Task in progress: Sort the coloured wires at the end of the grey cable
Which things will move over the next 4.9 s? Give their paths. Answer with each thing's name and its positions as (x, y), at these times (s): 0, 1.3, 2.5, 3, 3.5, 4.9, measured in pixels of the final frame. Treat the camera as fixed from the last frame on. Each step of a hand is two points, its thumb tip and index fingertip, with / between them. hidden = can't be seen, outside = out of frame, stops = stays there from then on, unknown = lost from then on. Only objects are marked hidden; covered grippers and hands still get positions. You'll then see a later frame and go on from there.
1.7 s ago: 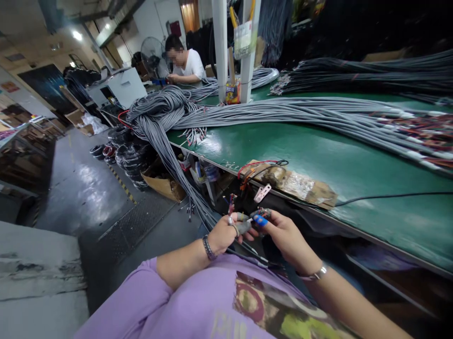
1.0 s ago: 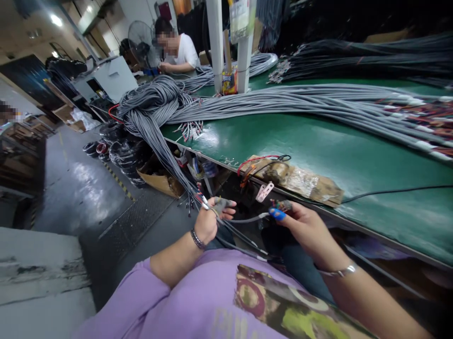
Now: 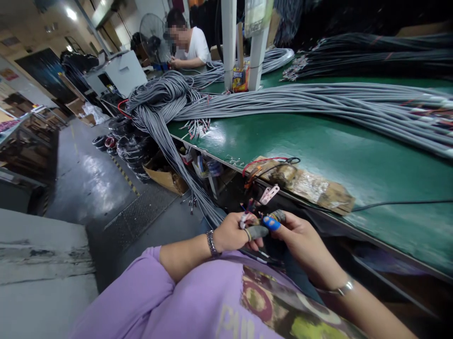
grey cable with coloured wire ends: (248, 218) (253, 211) (253, 209) (251, 214) (253, 209) (252, 209)
left hand: (274, 231)/(260, 237) (264, 211)/(254, 217) (260, 213)/(256, 215) (262, 214)/(253, 221) (265, 205)/(256, 215) (265, 206)/(255, 215)
right hand: (263, 219)/(267, 226) (274, 185)/(263, 195) (279, 186)/(264, 194) (275, 188)/(263, 194) (281, 185)/(265, 196) (279, 184)/(268, 197)

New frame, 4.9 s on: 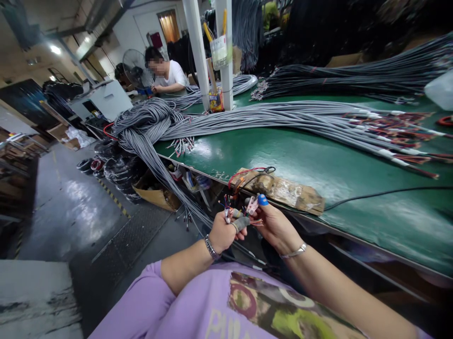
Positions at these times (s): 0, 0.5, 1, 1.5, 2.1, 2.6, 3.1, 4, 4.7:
grey cable with coloured wire ends: (241, 220) (242, 220) (237, 226) (242, 221) (243, 221) (241, 231) (241, 232) (238, 229) (236, 224)
left hand: (252, 217)/(245, 226) (252, 215)/(244, 226) (245, 224)/(238, 231) (244, 221)/(245, 223) (247, 221)/(251, 224) (249, 232)/(245, 236) (255, 233)/(245, 244) (248, 230)/(242, 237) (244, 221)/(239, 228)
right hand: (261, 194)/(254, 207) (260, 194)/(253, 206) (262, 198)/(252, 204) (261, 197)/(251, 204) (262, 195)/(252, 202) (258, 227)/(251, 225) (251, 231)/(252, 229) (243, 224)/(246, 226) (261, 208)/(257, 215)

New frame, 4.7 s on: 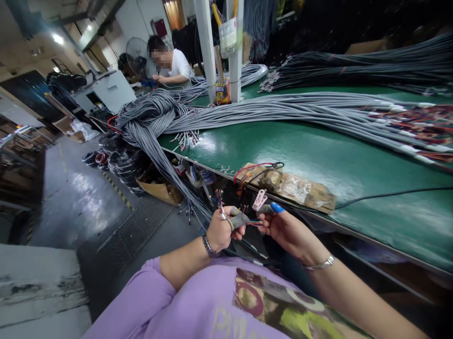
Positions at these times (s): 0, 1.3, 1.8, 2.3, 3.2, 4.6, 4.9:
grey cable with coloured wire ends: (240, 219) (249, 218) (244, 221) (248, 216) (245, 217) (244, 227) (244, 225)
left hand: (249, 216)/(243, 223) (260, 213)/(251, 222) (255, 218)/(247, 226) (258, 212)/(250, 222) (256, 214)/(248, 221) (262, 236)/(253, 239) (254, 224)/(247, 233)
right hand: (267, 204)/(262, 211) (266, 191)/(255, 198) (263, 196)/(256, 203) (267, 188)/(253, 197) (267, 192)/(258, 202) (248, 226)/(250, 229) (259, 217)/(256, 217)

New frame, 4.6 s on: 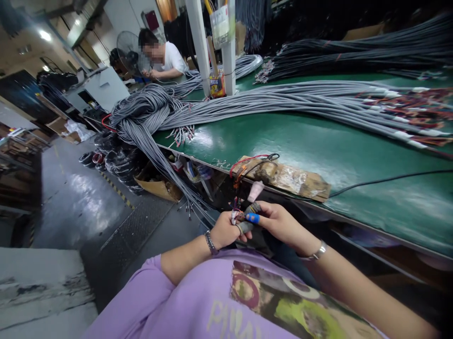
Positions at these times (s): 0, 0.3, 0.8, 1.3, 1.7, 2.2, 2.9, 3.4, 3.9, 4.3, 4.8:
grey cable with coloured wire ends: (241, 219) (241, 217) (241, 220) (240, 218) (238, 214) (240, 216) (240, 211) (246, 208) (246, 209) (243, 212) (245, 208)
left hand: (259, 227)/(250, 230) (251, 216)/(245, 225) (259, 224)/(251, 233) (249, 213)/(246, 225) (245, 209)/(244, 222) (256, 215)/(246, 228) (248, 206)/(246, 219) (255, 203)/(253, 215) (256, 204)/(254, 217) (251, 206)/(252, 218) (254, 203)/(253, 215)
right hand: (244, 218)/(247, 220) (255, 209)/(253, 209) (248, 215)/(252, 221) (250, 211)/(255, 218) (266, 199)/(263, 211) (247, 210)/(247, 214) (268, 185)/(254, 197) (264, 181)/(251, 200) (263, 183)/(244, 196) (259, 184)/(252, 194) (262, 183)/(250, 204)

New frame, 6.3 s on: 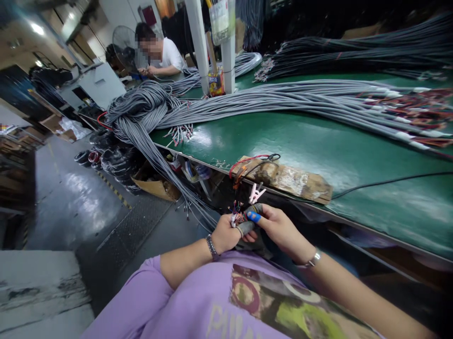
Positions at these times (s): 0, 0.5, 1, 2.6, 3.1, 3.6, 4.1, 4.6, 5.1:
grey cable with coloured wire ends: (241, 220) (240, 218) (241, 218) (244, 212) stops
left hand: (259, 222)/(254, 232) (257, 219)/(254, 229) (257, 220)/(252, 231) (255, 210)/(251, 218) (257, 208)/(251, 217) (256, 210)/(250, 220) (253, 207)/(249, 217) (253, 206)/(250, 215) (256, 209)/(252, 219)
right hand: (247, 211)/(252, 219) (247, 214)/(254, 221) (247, 211)/(253, 219) (265, 187)/(252, 198) unknown

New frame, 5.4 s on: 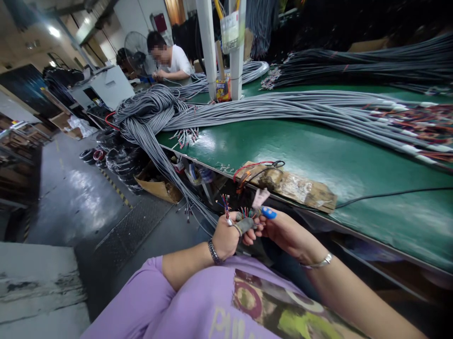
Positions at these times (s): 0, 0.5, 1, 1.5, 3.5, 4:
left hand: (253, 218)/(251, 228) (253, 214)/(251, 225) (256, 210)/(253, 220) (259, 211)/(254, 223) (258, 210)/(253, 220) (249, 210)/(248, 218)
right hand: (261, 209)/(259, 218) (268, 196)/(260, 203) (268, 194)/(260, 204) (268, 191)/(255, 201) unknown

